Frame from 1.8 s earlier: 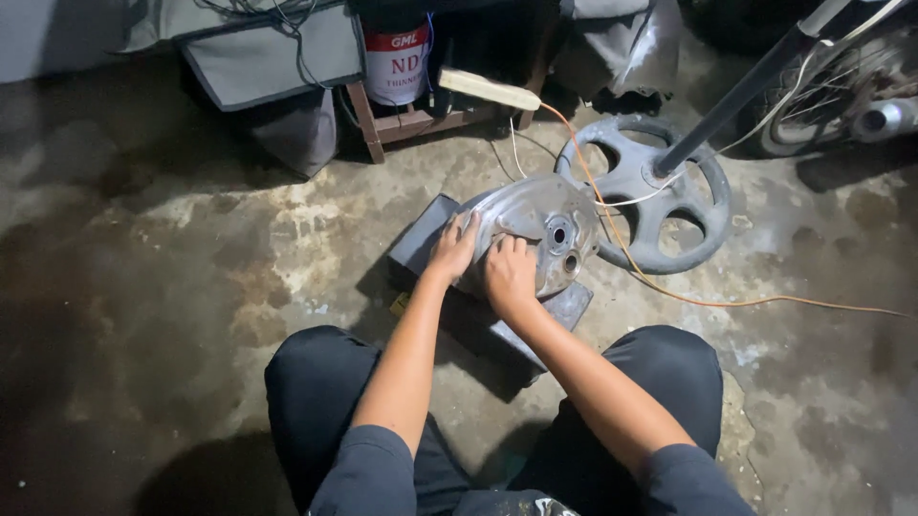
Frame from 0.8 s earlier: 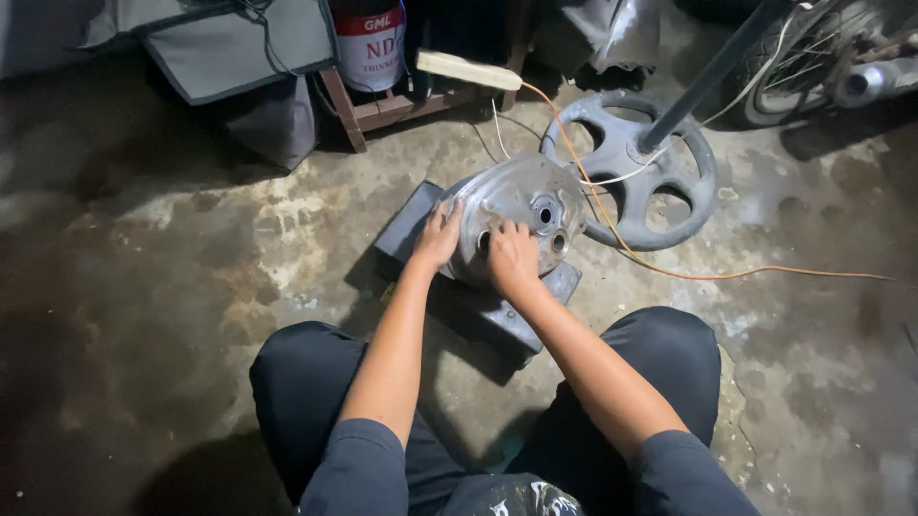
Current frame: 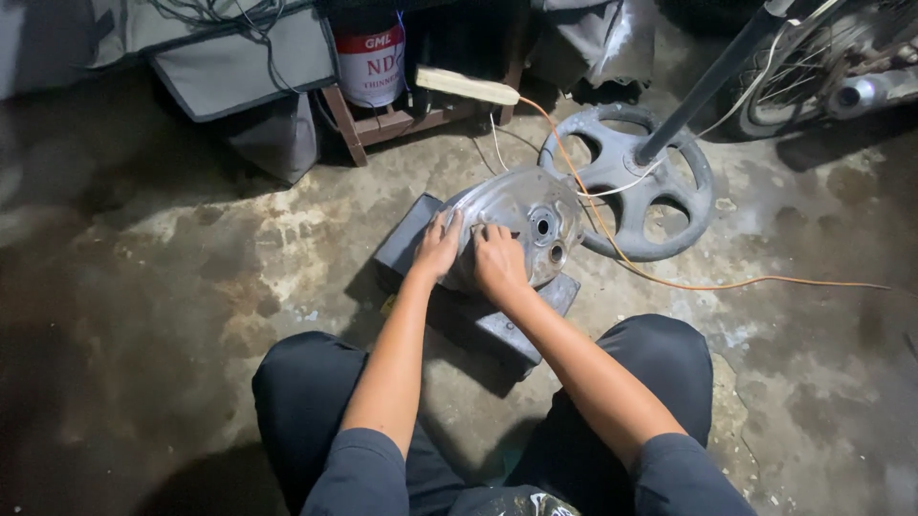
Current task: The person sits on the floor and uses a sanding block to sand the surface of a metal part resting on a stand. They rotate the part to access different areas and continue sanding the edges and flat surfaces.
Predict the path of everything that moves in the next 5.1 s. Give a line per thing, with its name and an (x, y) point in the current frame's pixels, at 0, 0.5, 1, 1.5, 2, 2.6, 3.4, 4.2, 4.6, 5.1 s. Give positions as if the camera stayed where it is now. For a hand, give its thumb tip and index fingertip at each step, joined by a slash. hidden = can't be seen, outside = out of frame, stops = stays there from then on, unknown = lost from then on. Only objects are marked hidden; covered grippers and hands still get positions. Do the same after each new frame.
left hand: (459, 210)/(448, 214) (460, 210)/(448, 215) (459, 212)/(447, 215) (457, 237)/(455, 223) (490, 284)/(470, 234) (486, 288)/(466, 235) (485, 222)/(476, 210) (478, 233)/(479, 219) stops
right hand: (483, 247)/(479, 231) (502, 257)/(501, 255) (489, 248)/(488, 233) (496, 244)/(498, 238) (514, 253)/(519, 250) (506, 250)/(511, 254) (510, 252)/(513, 249) (510, 258)/(515, 261) stops

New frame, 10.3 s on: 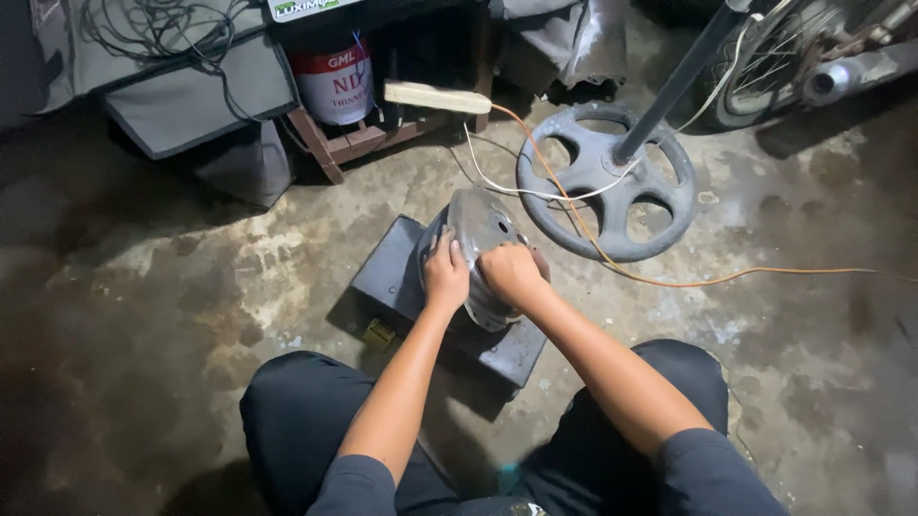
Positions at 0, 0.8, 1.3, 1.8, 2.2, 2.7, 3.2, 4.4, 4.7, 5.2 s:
reddish-brown sandpaper: (538, 264) (539, 264) (522, 266) (506, 269) (494, 271) (545, 276) (553, 298) (525, 340) (531, 307) (544, 273)
left hand: (455, 244)/(455, 232) (456, 244)/(458, 232) (457, 242)/(457, 231) (456, 239)/(457, 229) (464, 241)/(457, 234) (479, 247)/(451, 222) (450, 247)/(428, 221) (446, 240)/(434, 224) stops
right hand: (489, 265)/(494, 270) (494, 269)/(499, 271) (493, 276)/(499, 270) (494, 277)/(496, 266) (504, 280)/(499, 270) (551, 276)/(534, 258) (554, 282)/(542, 266) (527, 315)/(492, 313) (538, 286)/(526, 258) (540, 263)/(535, 256)

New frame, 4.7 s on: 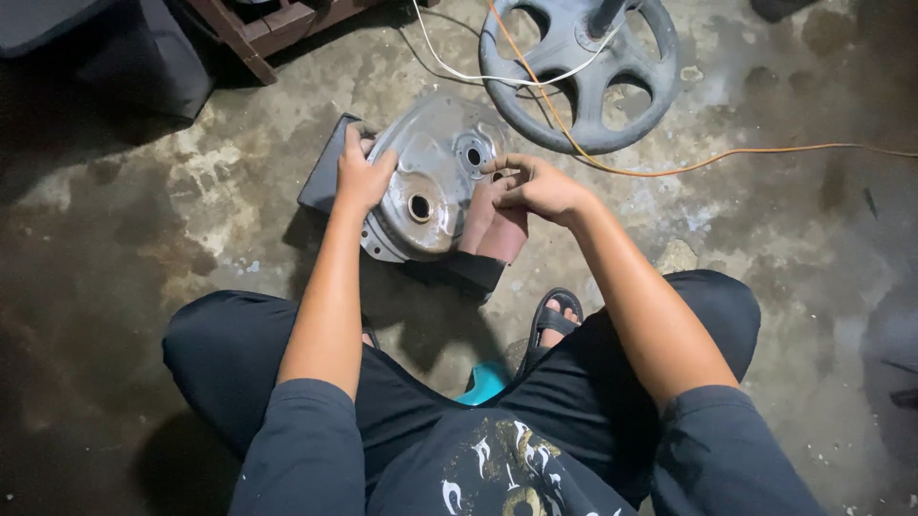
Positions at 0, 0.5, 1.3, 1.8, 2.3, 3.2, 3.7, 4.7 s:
reddish-brown sandpaper: (493, 224) (505, 184) (433, 190) (457, 174) (440, 172) (431, 175) (440, 174) (444, 173)
right hand: (500, 199)/(486, 167) (501, 173)/(495, 164) (439, 198)/(414, 183) (463, 187)/(450, 170) (441, 182)/(430, 172) (433, 181)/(417, 174) (441, 182)/(430, 171) (453, 178)/(436, 165)

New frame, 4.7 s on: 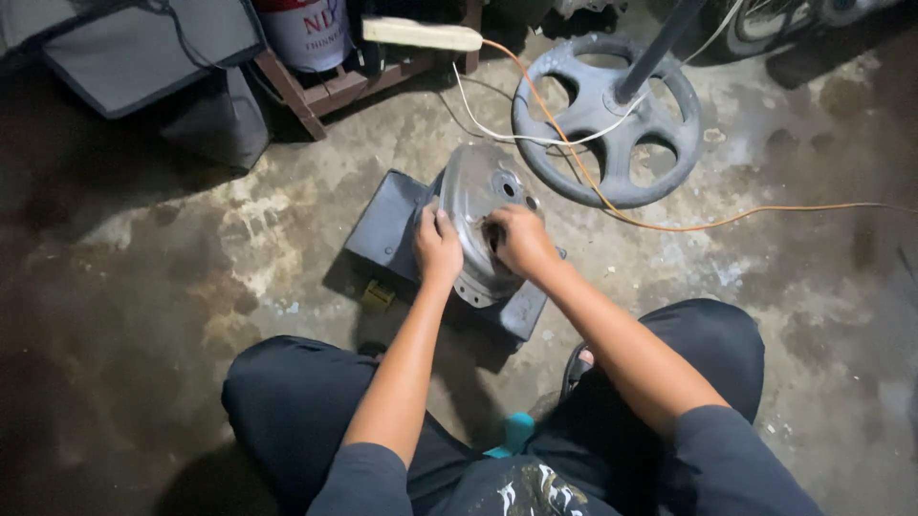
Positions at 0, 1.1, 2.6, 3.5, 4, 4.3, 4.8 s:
right hand: (501, 237)/(486, 225) (482, 244)/(481, 241) (484, 247)/(486, 247) (497, 242)/(496, 241) (486, 248)/(488, 241) (494, 244)/(492, 241) (493, 243)/(485, 236)

